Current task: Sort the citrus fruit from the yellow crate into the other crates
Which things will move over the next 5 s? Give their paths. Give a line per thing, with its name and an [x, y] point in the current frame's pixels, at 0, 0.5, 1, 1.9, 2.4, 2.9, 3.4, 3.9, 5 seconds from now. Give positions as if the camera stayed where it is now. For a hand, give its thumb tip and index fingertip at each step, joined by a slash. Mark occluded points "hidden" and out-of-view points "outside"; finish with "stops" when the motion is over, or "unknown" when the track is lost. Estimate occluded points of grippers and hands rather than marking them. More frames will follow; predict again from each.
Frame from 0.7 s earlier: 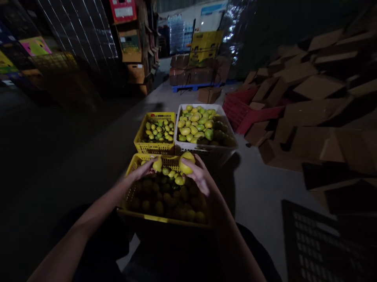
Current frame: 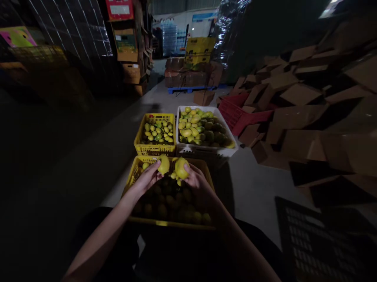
large yellow-green lemon: [181, 168] [187, 165] [187, 168] [182, 172] [184, 167] [184, 167] [180, 172] hidden [180, 179]
small yellow lemon: [163, 164] [167, 166] [167, 166] [167, 168] [170, 168] [169, 165] [166, 171] [164, 169] [168, 176]
left hand: [162, 161]/[165, 166] [172, 174]/[167, 161] [172, 173]/[167, 160] [165, 161]/[171, 171] [174, 177]/[168, 164] [164, 165]/[166, 160] [170, 168]/[172, 166] [167, 165]/[168, 164] [163, 166]/[175, 169]
right hand: [184, 166]/[178, 163] [181, 170]/[190, 158] [184, 173]/[192, 163] [188, 166]/[180, 170] [180, 174]/[188, 160] [186, 171]/[186, 163] [181, 172]/[177, 168] unknown

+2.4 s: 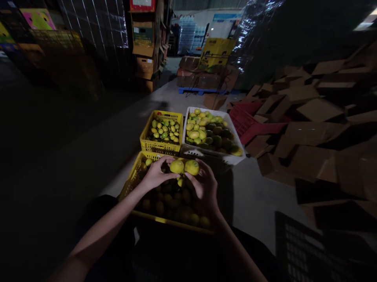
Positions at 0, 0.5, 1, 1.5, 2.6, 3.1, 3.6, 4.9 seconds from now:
large yellow-green lemon: [191, 168] [191, 168] [186, 172] hidden [186, 179] [184, 180] [189, 179] [188, 176]
small yellow lemon: [177, 167] [177, 163] [173, 169] [170, 167] [173, 174] [170, 179] [165, 173] [167, 169]
left hand: [180, 176]/[176, 162] [172, 163]/[173, 158] [178, 166]/[179, 165] [174, 163]/[175, 163] [169, 164]/[180, 169] [167, 166]/[177, 169] [164, 160]/[171, 165] [164, 163]/[173, 167]
right hand: [187, 174]/[195, 161] [194, 172]/[193, 164] [188, 172]/[183, 168] unknown

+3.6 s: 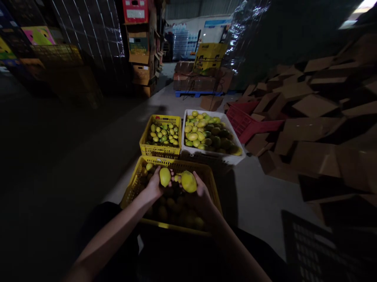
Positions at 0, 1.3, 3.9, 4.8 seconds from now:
large yellow-green lemon: [189, 182] [188, 179] [186, 204] hidden
left hand: [163, 164]/[170, 169] [163, 167]/[173, 171] [148, 163]/[146, 162] [161, 177]/[162, 178]
right hand: [181, 187]/[187, 171] [191, 174]/[186, 171] [184, 206]/[183, 198] unknown

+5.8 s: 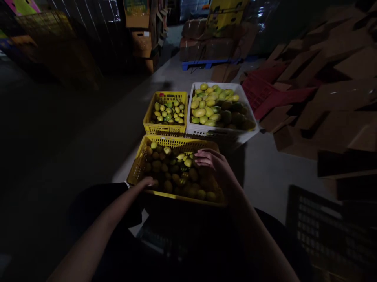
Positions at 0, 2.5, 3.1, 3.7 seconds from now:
large round yellow-green lemon: hidden [204, 150] [196, 144] [192, 151]
small yellow lemon: hidden [168, 137] [161, 135] [174, 148]
left hand: [160, 179]/[158, 177] [166, 132]/[173, 141] [166, 137]/[168, 137] [182, 158]/[180, 140]
right hand: [201, 152]/[199, 151] [208, 141]/[197, 144] [189, 150]/[198, 134] [188, 157]/[194, 137]

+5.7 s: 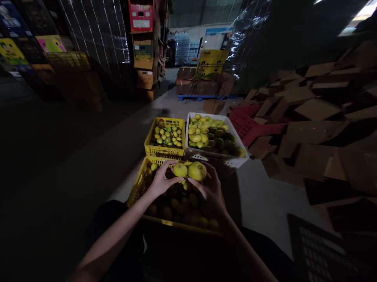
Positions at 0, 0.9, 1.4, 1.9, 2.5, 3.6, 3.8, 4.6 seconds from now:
large round yellow-green lemon: [197, 172] [193, 171] [191, 180] [192, 178] [192, 179] [197, 173] [197, 172] [193, 172]
left hand: [184, 178]/[178, 164] [181, 171]/[181, 163] [179, 167]/[178, 165] [177, 166]/[181, 181] [175, 166]/[183, 185] [184, 179]/[179, 164] [181, 174]/[179, 163] [173, 166]/[176, 167]
right hand: [190, 178]/[201, 163] [198, 173]/[194, 171] [191, 176]/[187, 174] [196, 175]/[188, 174] [193, 180]/[188, 173] [189, 179]/[202, 165] [193, 179]/[200, 164] [202, 173]/[197, 171]

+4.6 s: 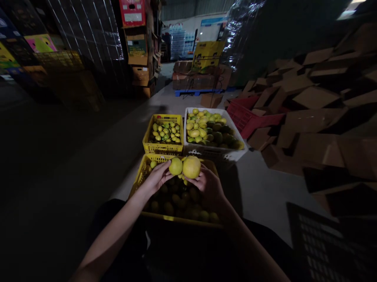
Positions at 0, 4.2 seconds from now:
left hand: [171, 163]/[174, 163] [164, 199]/[163, 193]

